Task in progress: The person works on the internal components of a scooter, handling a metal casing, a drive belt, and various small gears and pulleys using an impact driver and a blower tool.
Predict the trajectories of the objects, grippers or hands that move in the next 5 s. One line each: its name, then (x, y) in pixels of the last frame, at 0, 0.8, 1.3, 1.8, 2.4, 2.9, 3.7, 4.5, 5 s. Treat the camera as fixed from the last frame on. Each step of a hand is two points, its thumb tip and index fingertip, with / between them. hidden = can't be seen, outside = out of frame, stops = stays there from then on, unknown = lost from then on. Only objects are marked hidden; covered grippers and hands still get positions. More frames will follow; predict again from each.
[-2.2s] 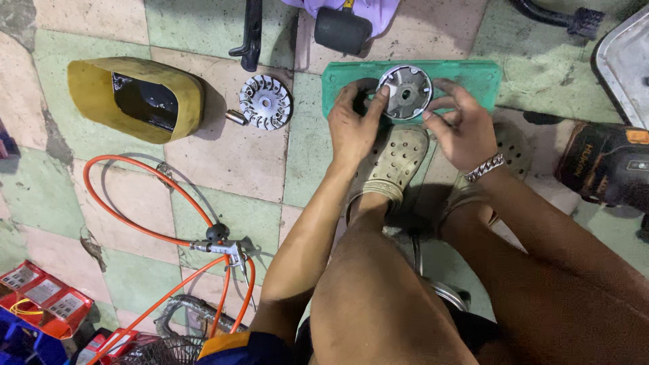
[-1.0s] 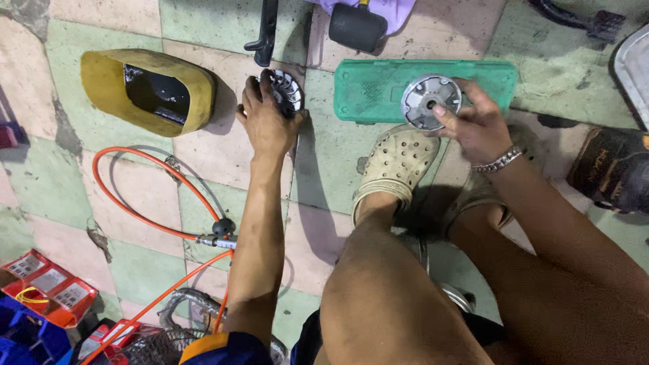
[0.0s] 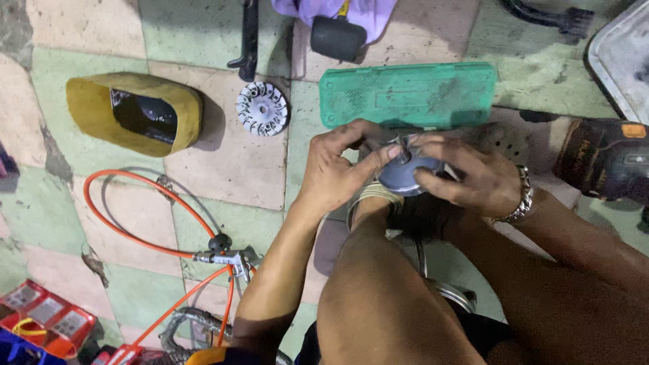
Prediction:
round metal variator pulley: (410, 170) (454, 132) (513, 78) outside outside outside outside outside outside
small metal bushing sleeve: (403, 151) (490, 131) (627, 24) outside outside outside hidden hidden hidden
left hand: (393, 149)/(386, 139) (446, 142)/(441, 128) (492, 118)/(531, 52) outside outside outside outside outside outside
right hand: (437, 176)/(421, 175) (465, 143)/(471, 108) (519, 89)/(501, 83) outside outside outside outside outside outside

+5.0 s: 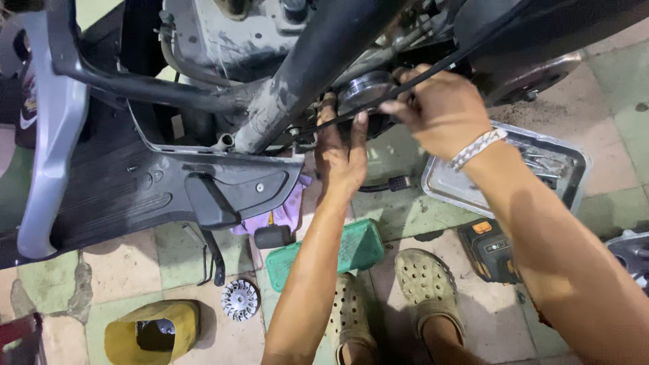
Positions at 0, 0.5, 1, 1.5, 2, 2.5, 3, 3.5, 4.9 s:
black and orange impact driver: (495, 255) (495, 255) (495, 255) (495, 255) (584, 253) (589, 312) (545, 307) stops
left hand: (362, 116)/(329, 94) (351, 125)/(343, 113) (366, 113)/(352, 112) (349, 126)/(373, 138) (353, 201)/(358, 199) (383, 259)/(380, 215) (512, 115)/(480, 70) (507, 95)/(461, 59) (482, 92)/(422, 66)
right hand: (386, 111)/(404, 80) (392, 101)/(400, 82) (392, 100)/(398, 80) (454, 252)/(488, 228) (536, 359)/(593, 327) outside (561, 125)/(530, 118) (466, 98)/(457, 86) (461, 75)/(441, 80)

